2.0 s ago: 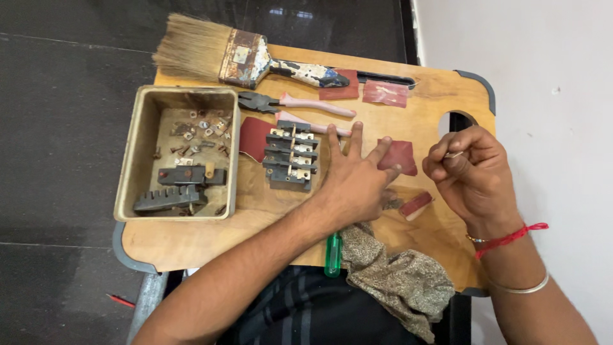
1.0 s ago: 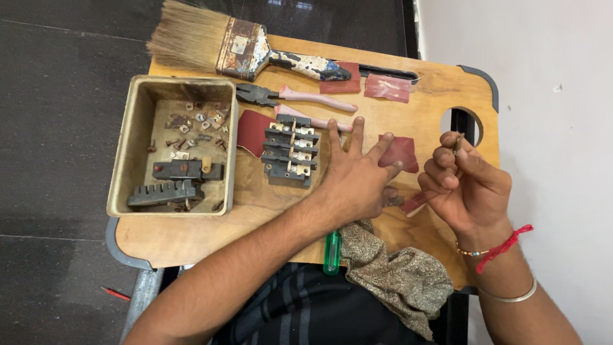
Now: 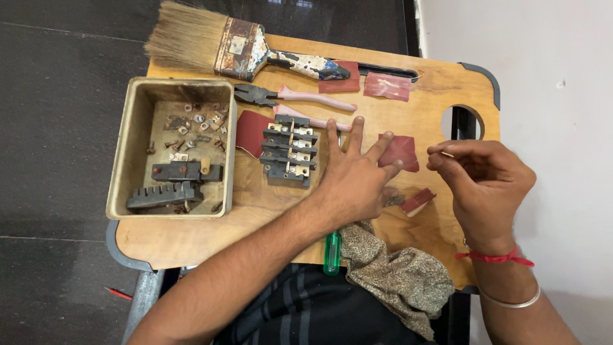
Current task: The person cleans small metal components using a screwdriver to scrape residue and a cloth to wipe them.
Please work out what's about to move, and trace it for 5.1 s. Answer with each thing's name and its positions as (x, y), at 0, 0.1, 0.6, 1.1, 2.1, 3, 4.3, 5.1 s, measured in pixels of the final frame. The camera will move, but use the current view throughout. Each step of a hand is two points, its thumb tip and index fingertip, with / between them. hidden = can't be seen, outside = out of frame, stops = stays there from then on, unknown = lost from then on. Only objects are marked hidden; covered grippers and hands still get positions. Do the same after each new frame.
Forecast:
small brass contact plate: (446, 154) (452, 149) (424, 142) (398, 158) (394, 146) (405, 142) (400, 136) (400, 140)
left hand: (392, 197)/(397, 167) (392, 197)/(397, 166) (392, 196)/(397, 164) (390, 194)/(400, 170) (389, 197)/(390, 182) (391, 195)/(403, 171) (392, 197)/(403, 167) (390, 200)/(399, 177)
right hand: (441, 153)/(448, 146) (444, 158)/(450, 149) (428, 153)/(427, 143) (422, 167)/(412, 156) (397, 153)/(398, 141) (404, 145)/(405, 141) (403, 139)/(406, 137) (408, 147)/(409, 137)

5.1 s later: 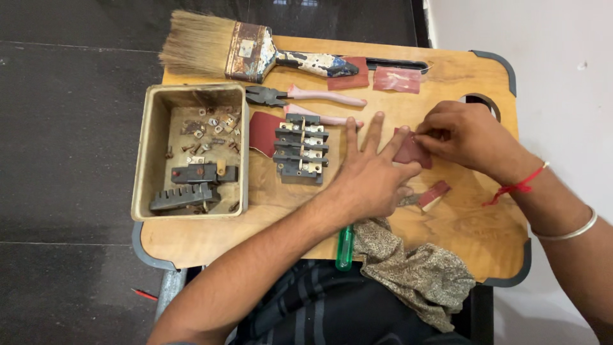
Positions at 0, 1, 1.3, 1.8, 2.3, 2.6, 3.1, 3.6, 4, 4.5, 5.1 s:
right hand: (422, 142)/(423, 132) (412, 165)/(409, 153) (415, 162)/(413, 157) (416, 168)/(411, 159) (441, 128)/(454, 113) (427, 142)/(443, 125) (421, 147)/(424, 139) (417, 156)/(415, 151) (426, 146)/(424, 144) stops

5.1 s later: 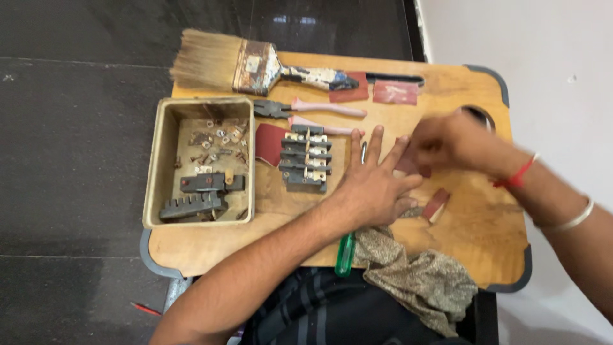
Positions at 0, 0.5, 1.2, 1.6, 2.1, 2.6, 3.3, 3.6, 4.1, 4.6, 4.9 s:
small brass contact plate: hidden hidden hidden hidden (419, 156) (417, 156) (414, 157) (414, 161) (417, 164) (425, 166) (425, 169)
left hand: (411, 207)/(415, 182) (410, 208)/(414, 183) (411, 207)/(412, 183) (412, 211)/(414, 184) (411, 209)/(412, 182) (410, 210)/(413, 182) (412, 210)/(412, 185) (414, 209)/(413, 184) (410, 210)/(417, 181) (410, 166)/(408, 151) (412, 172)/(410, 150)
right hand: (420, 156)/(416, 149) (421, 159)/(416, 152) (423, 158)/(417, 147) (417, 168)/(412, 158) (430, 156)/(425, 147) (420, 166)/(423, 154) (421, 167)/(421, 160) (422, 170)/(418, 162) (426, 173)/(424, 162) (431, 173)/(433, 165) (433, 177)/(433, 170)

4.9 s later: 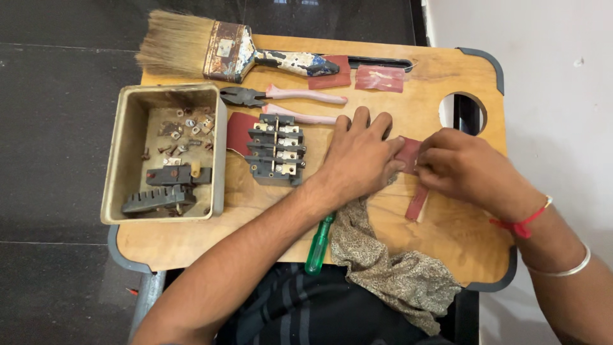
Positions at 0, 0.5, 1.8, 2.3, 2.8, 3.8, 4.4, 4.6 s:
small brass contact plate: (416, 165) hidden hidden hidden hidden hidden hidden (434, 153)
right hand: (423, 174)/(424, 167) (421, 156)/(421, 146) (420, 161)/(421, 150) (422, 162)/(421, 148) (421, 155)/(428, 152) (426, 148)/(431, 142) (419, 176)/(421, 164) (441, 151)/(442, 142)

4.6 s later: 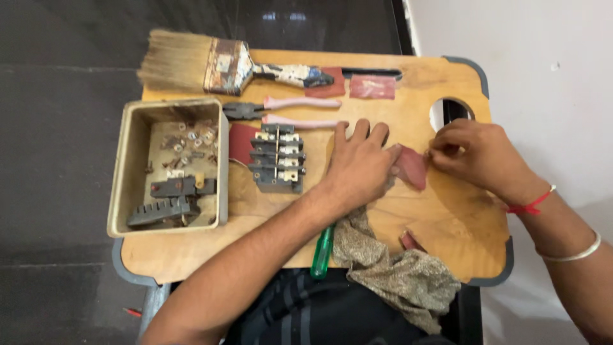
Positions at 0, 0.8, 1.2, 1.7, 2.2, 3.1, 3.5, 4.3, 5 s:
small brass contact plate: (428, 156) (439, 156) (439, 172) (423, 169) (425, 176) (410, 162) (406, 159) (401, 172) (403, 156)
dark red sandpaper square: (411, 167) (411, 166) (410, 157) (410, 157) (410, 157) (410, 168) (404, 164) (404, 156) (403, 163)
left hand: (390, 176)/(396, 153) (393, 171)/(399, 149) (427, 181)/(429, 182) (408, 173)/(413, 175) (411, 172)/(417, 180) (395, 163)/(411, 154) (395, 162)/(405, 153) (386, 162)/(389, 156) (383, 160)/(388, 159)
right hand: (435, 154)/(435, 145) (447, 166)/(449, 156) (437, 184)/(437, 184) (435, 180)/(424, 163) (441, 172)/(429, 171) (425, 172)/(419, 160) (410, 173)/(412, 165) (407, 186)/(411, 184) (410, 169)/(408, 165)

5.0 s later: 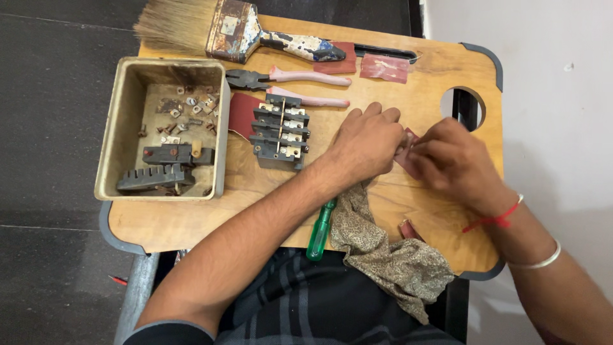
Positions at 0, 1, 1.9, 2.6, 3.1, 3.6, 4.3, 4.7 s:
left hand: (389, 149)/(394, 147) (393, 150)/(390, 144) (394, 150)/(398, 152) (398, 153)/(398, 148) (393, 151)/(397, 150) (394, 154)/(398, 150) (396, 152)/(398, 156) (395, 154)/(407, 146)
right hand: (416, 159)/(415, 155) (408, 164)/(412, 159) (414, 153)/(417, 155) (420, 144)/(425, 139) (420, 145)/(424, 143) (420, 153)/(424, 157) (436, 144)/(439, 140) (441, 155)/(447, 146)

